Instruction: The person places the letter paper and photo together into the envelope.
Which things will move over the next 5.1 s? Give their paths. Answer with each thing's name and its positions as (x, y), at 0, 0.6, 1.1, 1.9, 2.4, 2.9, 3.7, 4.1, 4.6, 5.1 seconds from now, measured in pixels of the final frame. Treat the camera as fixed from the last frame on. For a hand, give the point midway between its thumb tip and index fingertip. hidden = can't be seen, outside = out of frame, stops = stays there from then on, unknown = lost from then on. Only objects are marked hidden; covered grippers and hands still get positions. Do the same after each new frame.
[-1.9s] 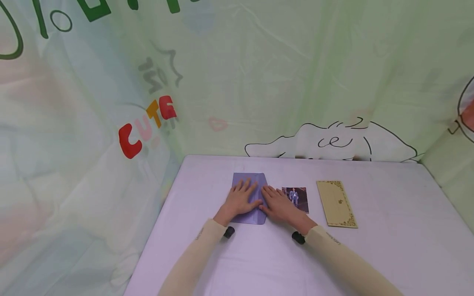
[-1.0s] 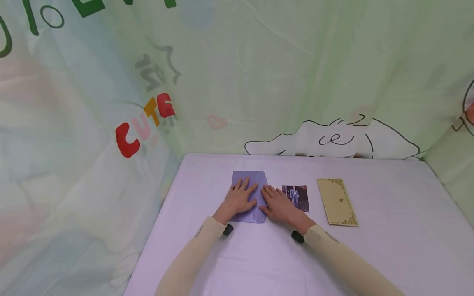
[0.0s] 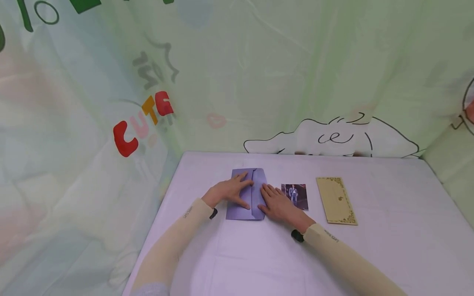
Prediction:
right hand: (272, 196) (271, 196) (271, 196) (274, 197) (279, 196) (289, 195) (311, 192) (310, 192) (312, 190) (315, 188)

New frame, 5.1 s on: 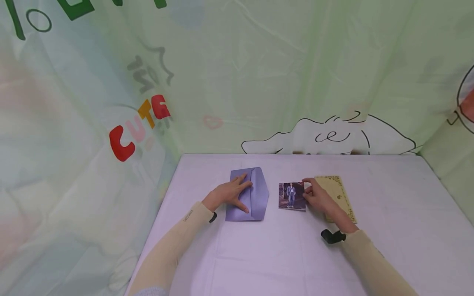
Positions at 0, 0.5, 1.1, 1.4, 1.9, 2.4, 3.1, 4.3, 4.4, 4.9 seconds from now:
small photo of a person: (292, 197) (283, 194) (273, 193) (269, 193) (263, 193) (259, 195) (255, 197) (253, 200) (253, 200) hidden
right hand: (313, 187) (305, 184) (293, 183) (289, 183) (284, 183) (279, 185) (271, 186) (262, 190) stops

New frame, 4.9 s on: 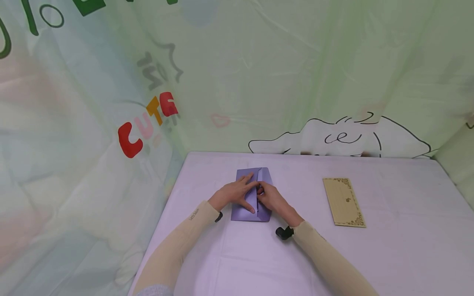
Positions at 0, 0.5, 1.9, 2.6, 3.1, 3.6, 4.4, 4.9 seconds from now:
right hand: (268, 191) (270, 190) (307, 193) (330, 192) (352, 196) (352, 196) (368, 194) (366, 192)

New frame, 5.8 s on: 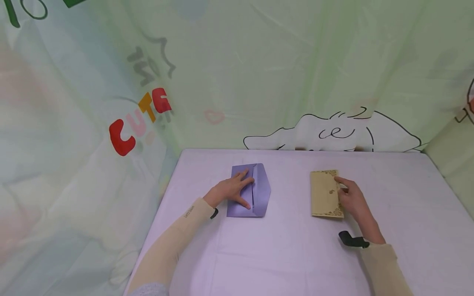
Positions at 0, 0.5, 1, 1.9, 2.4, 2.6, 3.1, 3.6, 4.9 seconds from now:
tan decorated letter paper: (326, 194) (318, 192) (309, 191) (286, 191) (276, 191) (272, 191) (264, 190) (260, 191) (256, 192)
right hand: (349, 183) (340, 181) (330, 180) (306, 179) (296, 179) (292, 179) (286, 178) (279, 179) (268, 179)

